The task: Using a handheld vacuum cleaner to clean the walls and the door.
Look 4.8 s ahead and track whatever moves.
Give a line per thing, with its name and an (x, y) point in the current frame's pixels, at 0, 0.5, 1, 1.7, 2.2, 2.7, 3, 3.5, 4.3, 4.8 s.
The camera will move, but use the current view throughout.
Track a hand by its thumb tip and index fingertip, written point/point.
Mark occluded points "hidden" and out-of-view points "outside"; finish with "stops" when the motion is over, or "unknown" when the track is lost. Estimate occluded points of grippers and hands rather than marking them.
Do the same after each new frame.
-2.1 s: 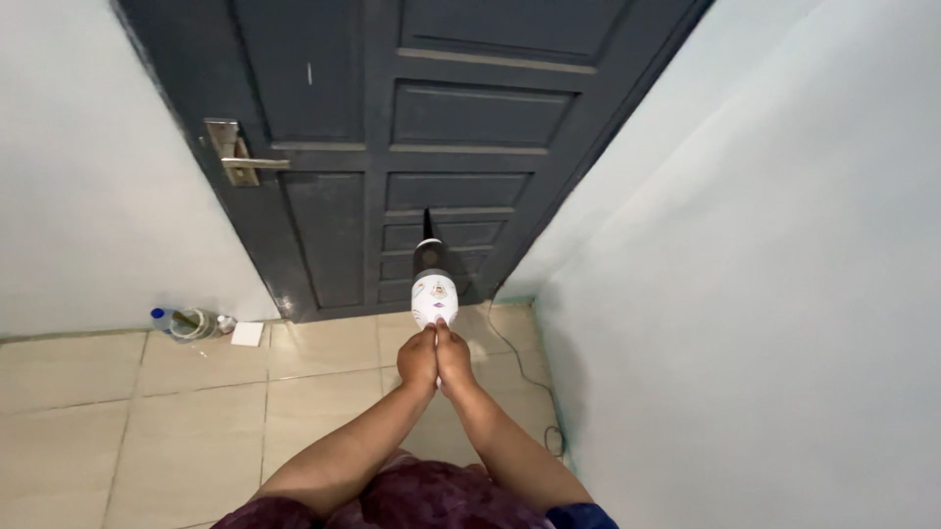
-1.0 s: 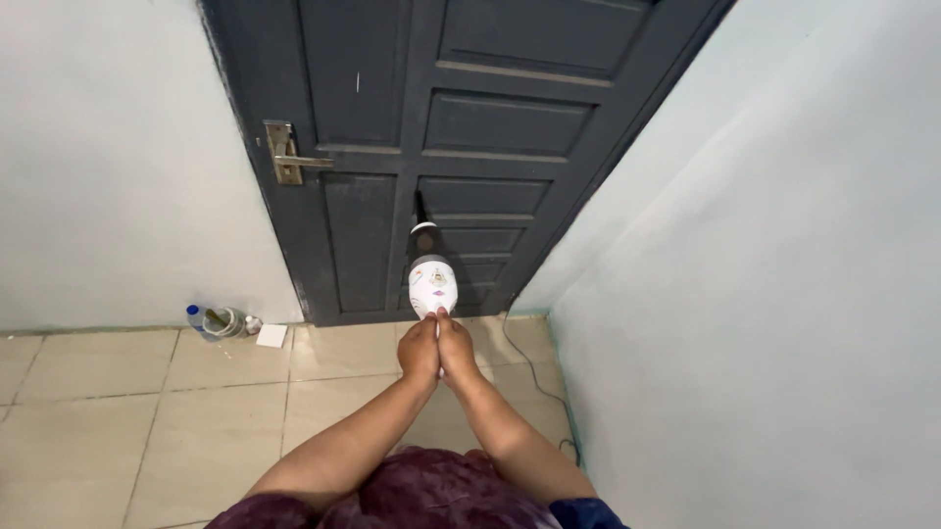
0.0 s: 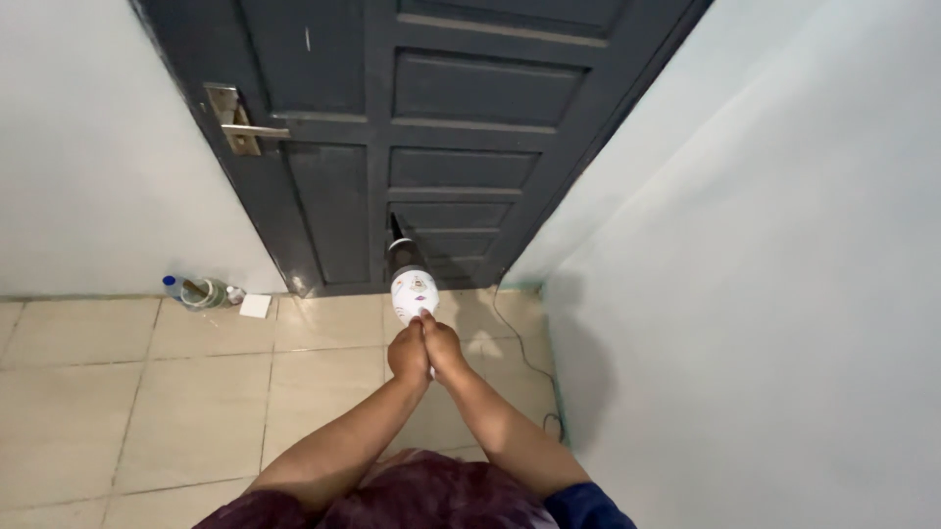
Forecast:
white handheld vacuum cleaner with black nozzle: (412, 284) (419, 280) (437, 280) (477, 280) (498, 279) (507, 283) (505, 285) (505, 295) (494, 296) (446, 297)
left hand: (415, 318)/(426, 329) (424, 314)/(437, 324) (441, 313)/(453, 321) (476, 312)/(487, 323) (496, 311)/(503, 322) (503, 317)/(510, 327) (503, 317)/(508, 331) (506, 324)/(510, 336) (488, 322)/(490, 336) (437, 323)/(446, 337)
right hand: (424, 310)/(412, 329) (433, 307)/(423, 326) (451, 306)/(440, 326) (488, 306)/(473, 327) (506, 307)/(490, 322) (514, 313)/(498, 324) (513, 312)/(499, 321) (515, 318)/(500, 333) (496, 318)/(485, 338) (446, 318)/(436, 339)

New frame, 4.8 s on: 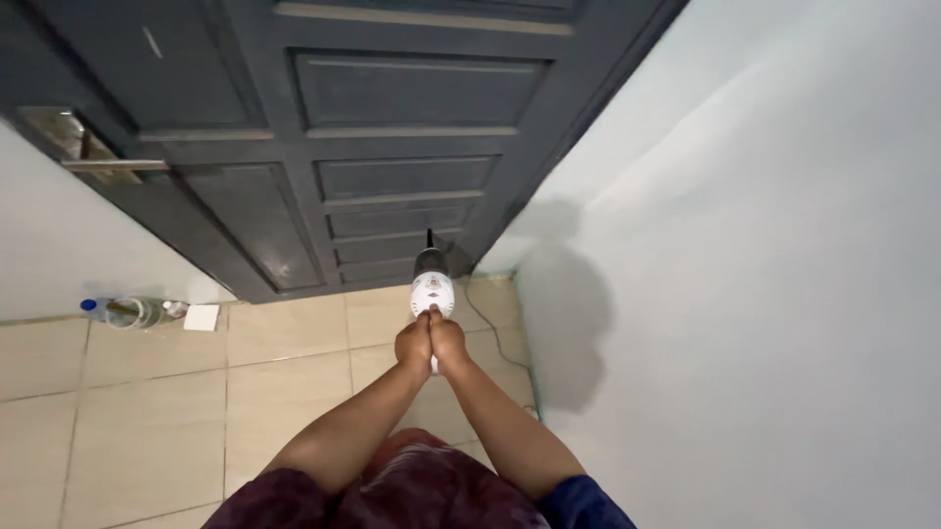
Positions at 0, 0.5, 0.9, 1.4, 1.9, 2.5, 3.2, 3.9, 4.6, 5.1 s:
white handheld vacuum cleaner with black nozzle: (431, 285) (387, 283) (355, 271) (315, 276) (330, 278) (348, 270) (312, 261) (237, 272) (180, 277) (179, 289)
left hand: (424, 311)/(433, 325) (383, 307)/(394, 323) (352, 293)/(365, 311) (309, 294)/(327, 313) (328, 299)/(346, 316) (352, 301)/(371, 314) (315, 292)/(336, 307) (238, 306)/(264, 320) (173, 315)/(206, 326) (181, 322)/(210, 337)
right hand: (433, 306)/(423, 327) (391, 300)/(385, 319) (360, 286)/(355, 307) (318, 286)/(315, 307) (337, 291)/(333, 310) (362, 292)/(357, 310) (323, 284)/(322, 300) (246, 295)/(246, 311) (191, 304)/(195, 319) (188, 313)/(189, 334)

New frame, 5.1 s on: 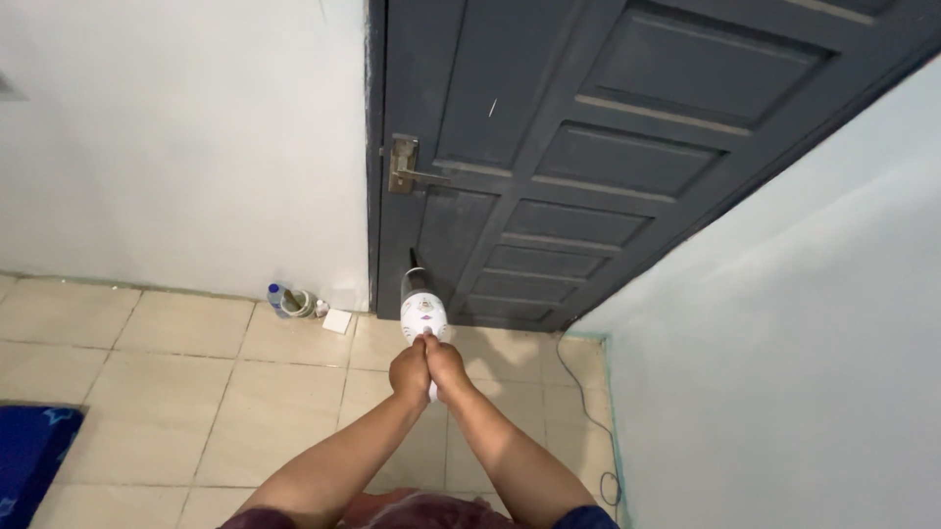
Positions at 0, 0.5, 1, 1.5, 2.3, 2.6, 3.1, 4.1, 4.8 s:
white handheld vacuum cleaner with black nozzle: (422, 307) (428, 294) (475, 274) (570, 286) (634, 312) (631, 312) (651, 310) (693, 314) (679, 310)
left hand: (420, 336)/(432, 355) (431, 326)/(445, 342) (485, 312)/(498, 322) (579, 324)/(591, 335) (637, 346)/(643, 354) (632, 346)/(637, 354) (651, 347)/(658, 361) (669, 342)/(673, 360) (660, 334)/(662, 352)
right hand: (427, 330)/(416, 348) (438, 320)/(427, 333) (495, 305)/(482, 319) (584, 322)/(569, 337) (645, 343)/(626, 359) (643, 341)/(621, 356) (666, 344)/(644, 356) (684, 347)/(658, 355) (672, 337)/(648, 346)

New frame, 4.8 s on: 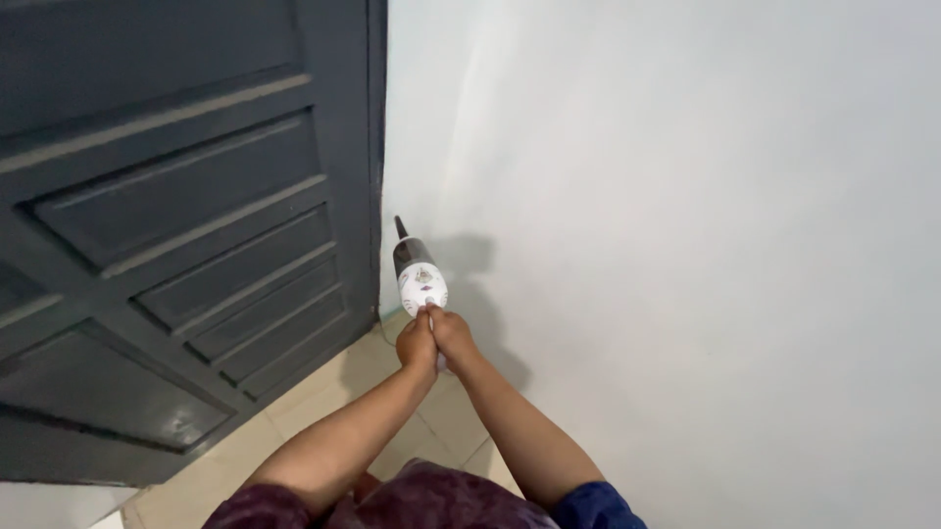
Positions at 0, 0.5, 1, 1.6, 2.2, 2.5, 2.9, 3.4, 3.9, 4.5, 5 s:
white handheld vacuum cleaner with black nozzle: (421, 276) (427, 267) (441, 265) (450, 248) (442, 259) (445, 271) (436, 285) (449, 270) (452, 294) (461, 263) (454, 299)
left hand: (423, 307)/(436, 317) (423, 298)/(438, 309) (435, 295)/(446, 314) (441, 284)/(452, 300) (434, 298)/(447, 307) (438, 304)/(447, 316) (428, 320)/(435, 332) (440, 315)/(458, 327) (448, 323)/(463, 333) (458, 305)/(476, 311) (451, 331)/(469, 339)
right hand: (431, 303)/(422, 322) (433, 294)/(426, 314) (443, 292)/(432, 311) (448, 281)/(437, 301) (444, 296)/(436, 312) (446, 300)/(436, 318) (432, 322)/(430, 331) (457, 306)/(442, 324) (458, 318)/(453, 335) (469, 298)/(462, 312) (461, 327)/(452, 345)

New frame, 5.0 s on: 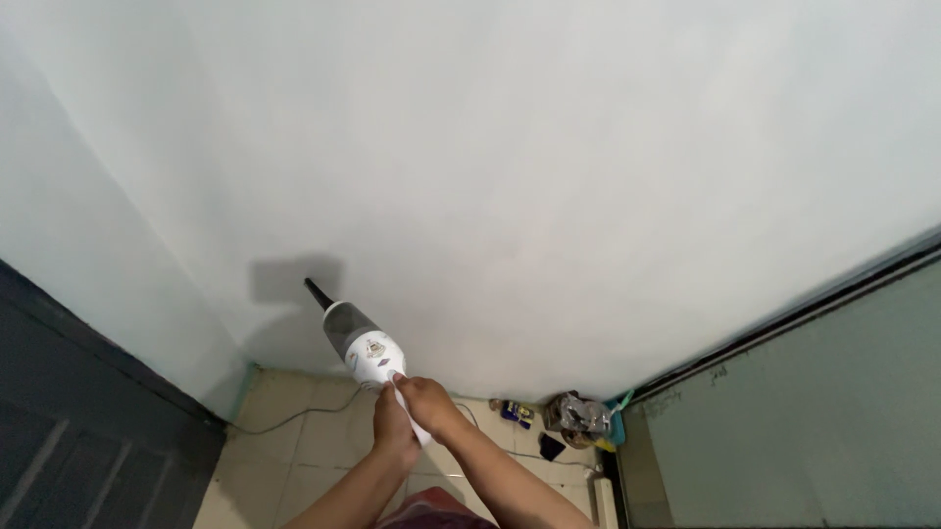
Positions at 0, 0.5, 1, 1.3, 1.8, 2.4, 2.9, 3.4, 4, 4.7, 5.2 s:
white handheld vacuum cleaner with black nozzle: (369, 350) (365, 348) (384, 374) (394, 373) (414, 371) (422, 378) (437, 388) (442, 394) (479, 385) (495, 375) (516, 380)
left hand: (387, 382)/(407, 376) (393, 391)/(407, 387) (407, 406)/(424, 403) (422, 412)/(434, 406) (439, 417)/(449, 414) (448, 427)/(463, 418) (466, 432)/(480, 443) (468, 444)/(485, 447) (509, 448)/(528, 448) (527, 430)/(544, 434) (553, 436)/(568, 439)
right hand: (399, 374)/(397, 395) (403, 385)/(399, 403) (413, 404)/(409, 422) (432, 405)/(424, 420) (452, 414)/(443, 428) (460, 420)/(447, 431) (474, 431)/(459, 456) (479, 440)/(465, 458) (519, 441)/(511, 466) (540, 426)/(528, 440) (562, 430)/(553, 442)

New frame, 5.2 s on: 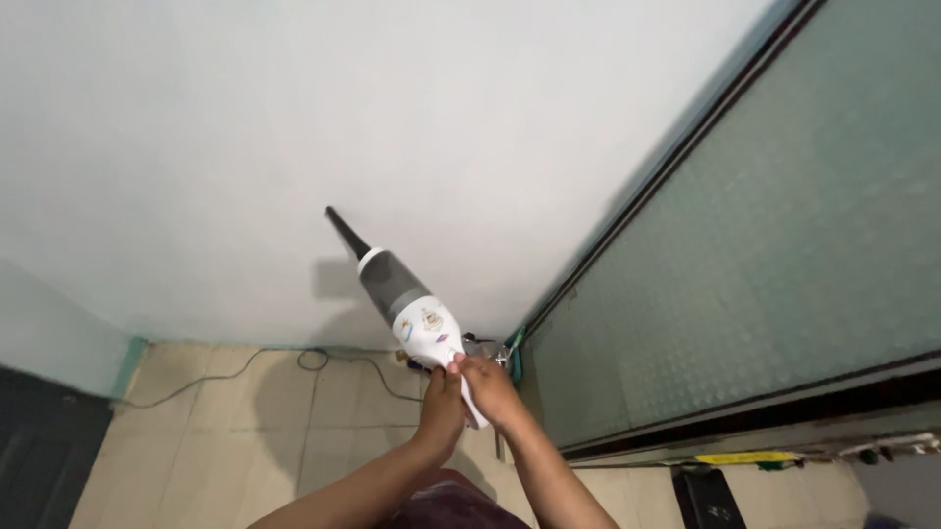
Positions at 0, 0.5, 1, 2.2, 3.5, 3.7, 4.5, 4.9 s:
white handheld vacuum cleaner with black nozzle: (416, 317) (439, 334) (530, 299) (626, 279) (606, 316) (599, 322) (576, 326) (607, 324)
left hand: (453, 363)/(469, 365) (468, 372)/(481, 374) (554, 354)/(563, 358) (652, 328)/(658, 331) (620, 361)/(629, 368) (608, 359)/(614, 366) (565, 368)/(566, 377) (594, 366)/(595, 380)
right hand: (462, 357)/(455, 369) (478, 370)/(471, 385) (575, 347)/(569, 370) (664, 321)/(651, 336) (635, 356)/(617, 369) (619, 358)/(599, 361) (577, 373)/(559, 376) (609, 374)/(587, 379)

